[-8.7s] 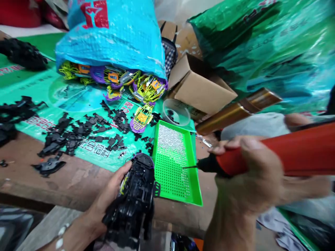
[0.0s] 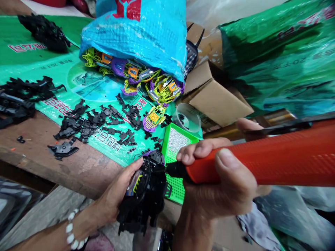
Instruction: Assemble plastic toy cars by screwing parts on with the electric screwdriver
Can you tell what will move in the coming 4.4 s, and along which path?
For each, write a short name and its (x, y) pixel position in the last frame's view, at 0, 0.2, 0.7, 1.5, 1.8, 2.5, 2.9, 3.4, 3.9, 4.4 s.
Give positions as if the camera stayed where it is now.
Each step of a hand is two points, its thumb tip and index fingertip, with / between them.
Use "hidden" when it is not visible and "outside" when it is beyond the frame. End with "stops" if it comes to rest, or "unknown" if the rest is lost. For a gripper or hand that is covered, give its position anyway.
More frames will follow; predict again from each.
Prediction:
red electric screwdriver: (259, 158) (263, 158) (274, 157) (305, 162) (300, 160) (299, 160) (295, 159) (291, 159) stops
left hand: (141, 160)/(151, 161) (141, 161)/(152, 162) (141, 163)/(148, 161) (145, 161)/(156, 164) (144, 162)/(155, 162) (146, 162)/(152, 161) (147, 160)/(155, 162) (147, 161)/(159, 167) (148, 160)/(157, 162) (148, 160)/(152, 154)
right hand: (216, 150)/(232, 146) (219, 148)/(237, 140) (224, 149)/(245, 141) (228, 150)/(257, 133) (227, 150)/(252, 134) (228, 151)/(258, 132) (223, 148)/(253, 130) (222, 149)/(247, 134) (221, 148)/(252, 133) (219, 147)/(243, 133)

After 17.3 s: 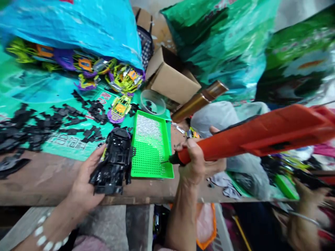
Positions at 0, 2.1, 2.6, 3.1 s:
red electric screwdriver: (254, 136) (231, 139) (186, 135) (178, 137)
right hand: (191, 139)/(212, 130) (189, 137)/(206, 131) (164, 129)/(159, 143) (143, 135)/(157, 121)

